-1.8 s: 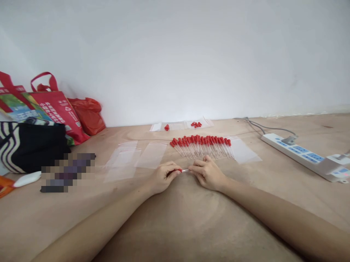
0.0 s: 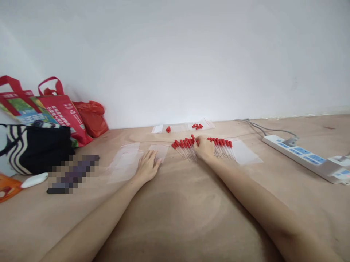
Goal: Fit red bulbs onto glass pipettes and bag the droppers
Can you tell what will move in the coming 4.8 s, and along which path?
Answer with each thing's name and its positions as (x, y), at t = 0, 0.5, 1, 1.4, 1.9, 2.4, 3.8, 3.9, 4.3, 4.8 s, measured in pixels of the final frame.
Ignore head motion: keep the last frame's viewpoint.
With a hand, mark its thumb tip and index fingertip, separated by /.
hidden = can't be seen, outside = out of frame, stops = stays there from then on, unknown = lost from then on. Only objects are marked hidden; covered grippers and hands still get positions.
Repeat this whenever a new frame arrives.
clear zip bag: (156, 154) (157, 158) (182, 183) (185, 179) (182, 177) (184, 176) stops
glass dropper with red bulb: hidden hidden hidden hidden hidden hidden (208, 160) (206, 161) (194, 165) (185, 173)
left hand: (159, 160)/(157, 152) (162, 166)/(158, 158) (175, 203)/(186, 193) (180, 195)/(190, 179) (177, 184)/(183, 166) (181, 186)/(184, 170) (178, 181)/(183, 171) (177, 182)/(182, 171) (177, 186)/(181, 168) (178, 185)/(183, 171)
right hand: (197, 143)/(196, 141) (196, 151)/(195, 148) (201, 177)/(200, 173) (201, 185)/(199, 178) (202, 204)/(187, 186) (201, 185)/(195, 179) (216, 150)/(217, 150) (213, 153)/(215, 153) (204, 163)/(207, 163) (198, 168)/(194, 169)

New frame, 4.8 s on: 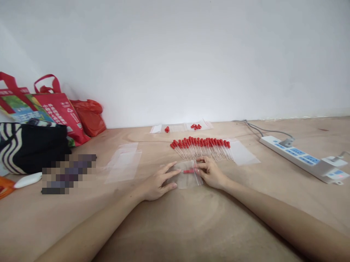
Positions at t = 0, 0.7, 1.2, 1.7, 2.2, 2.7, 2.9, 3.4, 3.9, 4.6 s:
glass dropper with red bulb: hidden (195, 142) (212, 157) (201, 163) (184, 171) hidden hidden hidden hidden hidden
glass dropper with red bulb: hidden hidden hidden hidden hidden hidden (194, 143) (211, 147) (209, 160) (195, 171)
left hand: (176, 185)/(181, 171) (168, 178)/(172, 172) (171, 180)/(175, 170) (171, 180)/(175, 171) (171, 179)/(175, 171) (169, 178)/(174, 171) (169, 180)/(174, 173) (170, 179)/(175, 171) (170, 181)/(175, 170) (171, 182)/(175, 170)
right hand: (196, 168)/(192, 169) (193, 138)/(192, 138) (219, 145)/(221, 144) (208, 158)/(211, 158) (195, 169)/(191, 170) (196, 141)/(196, 140) (190, 138)/(191, 139) (214, 135)/(214, 133) (215, 150)/(217, 150) (200, 171)/(203, 170)

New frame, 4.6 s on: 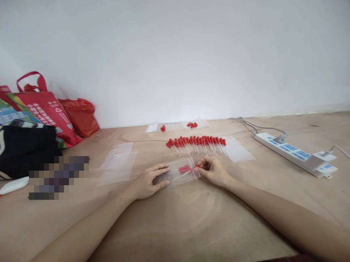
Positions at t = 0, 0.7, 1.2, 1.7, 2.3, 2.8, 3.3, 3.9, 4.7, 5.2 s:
glass dropper with red bulb: (191, 170) (179, 175) (179, 175) (179, 175) hidden hidden hidden hidden hidden hidden
glass dropper with red bulb: hidden hidden (196, 141) (207, 155) (184, 163) (179, 168) hidden hidden hidden hidden
glass dropper with red bulb: hidden hidden hidden hidden hidden hidden (195, 143) (205, 142) (189, 160) (178, 166)
right hand: (196, 170)/(199, 169) (202, 145)/(200, 146) (195, 133)/(195, 135) (215, 145)/(215, 149) (191, 159)/(193, 157) (188, 162)/(191, 162) (195, 140)/(194, 140) (207, 132)/(207, 134) (195, 153)/(199, 154) (188, 161)/(186, 161)

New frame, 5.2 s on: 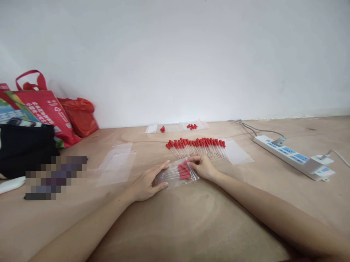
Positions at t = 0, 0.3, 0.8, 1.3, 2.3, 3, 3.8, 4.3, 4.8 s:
clear zip bag: (178, 173) (177, 173) (175, 182) (155, 167) (149, 151) stops
clear zip bag: (116, 167) (116, 167) (116, 167) (116, 167) (115, 167) (174, 178) (176, 180) stops
left hand: (165, 183)/(169, 161) (166, 183)/(169, 166) (171, 203)/(185, 187) (144, 173)/(161, 166) (136, 157)/(127, 153) (170, 180)/(179, 171) (181, 200)/(190, 182) (181, 199)/(190, 179) unknown
right hand: (187, 163)/(186, 163) (188, 162)/(185, 165) (200, 165)/(197, 166) (201, 166)/(198, 168) (200, 166)/(197, 168) (199, 168)/(196, 168) (198, 182)/(194, 174) stops

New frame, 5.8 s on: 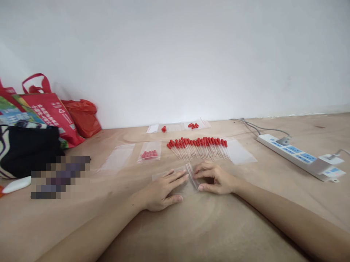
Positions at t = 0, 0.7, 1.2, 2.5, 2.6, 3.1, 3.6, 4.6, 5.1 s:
glass dropper with red bulb: hidden hidden hidden hidden (197, 142) (207, 160) (193, 171) (184, 182) (184, 182)
left hand: (182, 199)/(190, 178) (173, 194)/(180, 175) (178, 192)/(182, 172) (172, 190)/(178, 173) (172, 189)/(178, 173) (172, 189)/(178, 172) (173, 193)/(179, 173) (173, 191)/(180, 181) (173, 188)/(180, 179)
right hand: (200, 193)/(193, 182) (202, 200)/(188, 184) (196, 201)/(185, 185) unknown

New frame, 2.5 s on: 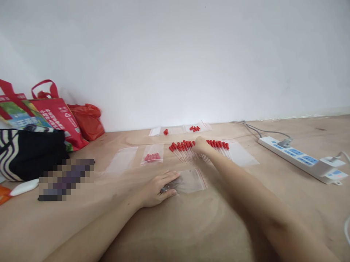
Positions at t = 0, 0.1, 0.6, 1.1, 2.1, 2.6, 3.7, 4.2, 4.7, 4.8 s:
glass dropper with red bulb: hidden (200, 145) (210, 163) (196, 174) (188, 184) (188, 184) (188, 184) hidden hidden hidden
glass dropper with red bulb: hidden hidden hidden hidden hidden (216, 162) (187, 180) hidden hidden hidden
glass dropper with red bulb: hidden hidden hidden hidden hidden hidden hidden (192, 149) (211, 156) (218, 159)
left hand: (176, 192)/(181, 175) (176, 192)/(182, 175) (176, 191)/(181, 174) (177, 195)/(182, 175) (176, 193)/(184, 183) (176, 190)/(184, 181) (176, 193)/(180, 180) (176, 192)/(172, 189) (176, 193)/(178, 183) (176, 193)/(181, 179)

